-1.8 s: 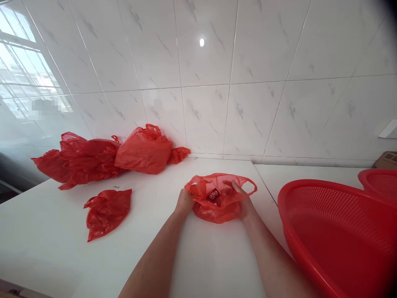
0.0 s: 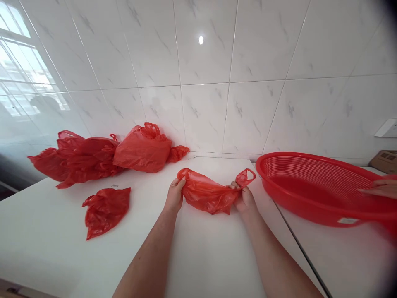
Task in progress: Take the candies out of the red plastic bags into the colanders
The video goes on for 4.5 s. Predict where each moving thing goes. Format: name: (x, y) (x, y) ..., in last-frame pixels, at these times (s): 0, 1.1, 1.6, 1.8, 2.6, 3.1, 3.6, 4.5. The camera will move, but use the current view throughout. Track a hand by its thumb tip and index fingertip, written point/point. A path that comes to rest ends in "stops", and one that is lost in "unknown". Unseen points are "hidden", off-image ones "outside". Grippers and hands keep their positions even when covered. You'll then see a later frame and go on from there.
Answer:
red plastic bag with candies: (210, 194) (206, 206) (212, 204) (214, 207) (212, 203) (217, 203) (211, 196) (209, 194)
left hand: (186, 179)/(188, 177) (200, 184)/(200, 179) (210, 188)/(207, 177) (214, 189)/(216, 191) (206, 189)/(205, 191) (209, 195)/(208, 197) (191, 183)/(192, 184) (212, 198)/(209, 185)
right hand: (237, 179)/(240, 188) (206, 194)/(202, 188) (209, 189)/(217, 195) (211, 190)/(213, 191) (215, 194)/(216, 181) (223, 190)/(220, 187) (234, 183)/(239, 181) (214, 194)/(212, 190)

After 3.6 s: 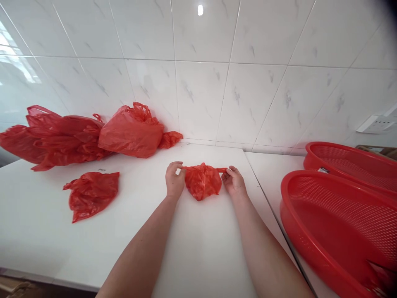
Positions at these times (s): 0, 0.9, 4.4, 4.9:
left hand: (183, 169)/(184, 170) (203, 184)/(201, 172) unknown
right hand: (226, 169)/(231, 168) (206, 180)/(204, 176) unknown

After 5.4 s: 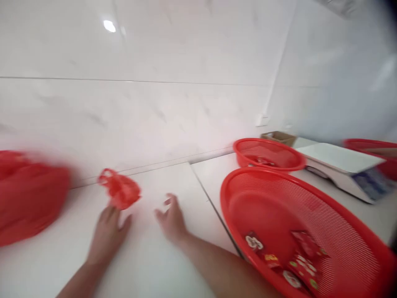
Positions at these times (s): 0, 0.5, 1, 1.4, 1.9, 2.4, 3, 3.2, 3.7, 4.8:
thin red plastic bag: hidden (143, 217) (128, 232) (123, 228) (143, 218) (128, 232) (130, 229) (124, 243) (124, 248) (116, 248)
right hand: (139, 227)/(150, 205) (155, 221)/(151, 215) (149, 231)/(145, 229) (176, 195)/(180, 193) (149, 216)/(148, 220) (121, 265)/(123, 257) (161, 203)/(163, 206) (151, 212)/(155, 217) (135, 240)/(126, 239) unknown

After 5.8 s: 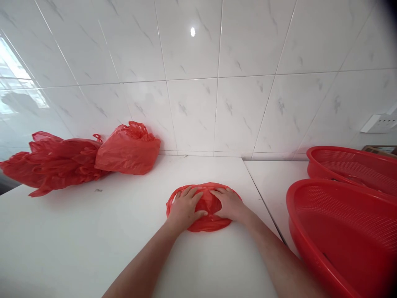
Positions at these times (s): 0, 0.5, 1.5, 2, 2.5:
red plastic colander: (346, 237) (346, 237) (346, 237) outside outside
left hand: (204, 210)/(204, 196) (198, 218)/(196, 194) (196, 205)/(196, 199) stops
right hand: (213, 215)/(210, 191) (221, 191)/(219, 191) outside outside outside

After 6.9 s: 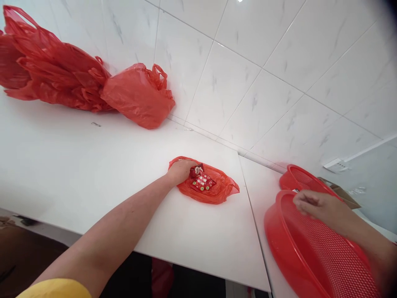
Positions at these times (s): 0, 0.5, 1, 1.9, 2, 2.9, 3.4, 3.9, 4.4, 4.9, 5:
thin red plastic bag: (206, 183) (204, 183) (206, 183) (201, 183) (201, 183) (202, 179) (219, 160) (222, 165) (220, 169) (213, 173) (211, 175)
left hand: (191, 169)/(199, 168) (188, 169)/(197, 171) (189, 171)/(197, 171) (185, 156)/(193, 153) (185, 155)/(188, 150) (182, 151)/(177, 148) (212, 102)/(206, 94) (206, 112)/(200, 97) unknown

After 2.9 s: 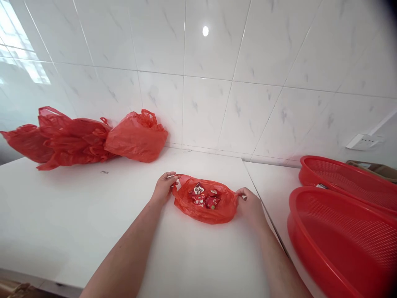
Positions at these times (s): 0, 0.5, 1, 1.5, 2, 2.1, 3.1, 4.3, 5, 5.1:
thin red plastic bag: (205, 201) (211, 179) (214, 184) (217, 187) (214, 192) (213, 194) (212, 207) stops
left hand: (179, 177)/(175, 175) (186, 130)/(181, 124) (181, 141)/(175, 129) unknown
right hand: (239, 198)/(235, 198) (258, 167)/(248, 170) (261, 161)/(263, 150) (243, 185)/(253, 167) (236, 170)/(236, 171) (232, 173)/(232, 173) (213, 178)/(210, 182) (207, 189)/(207, 179) (214, 186)/(210, 180) (215, 186)/(212, 178)

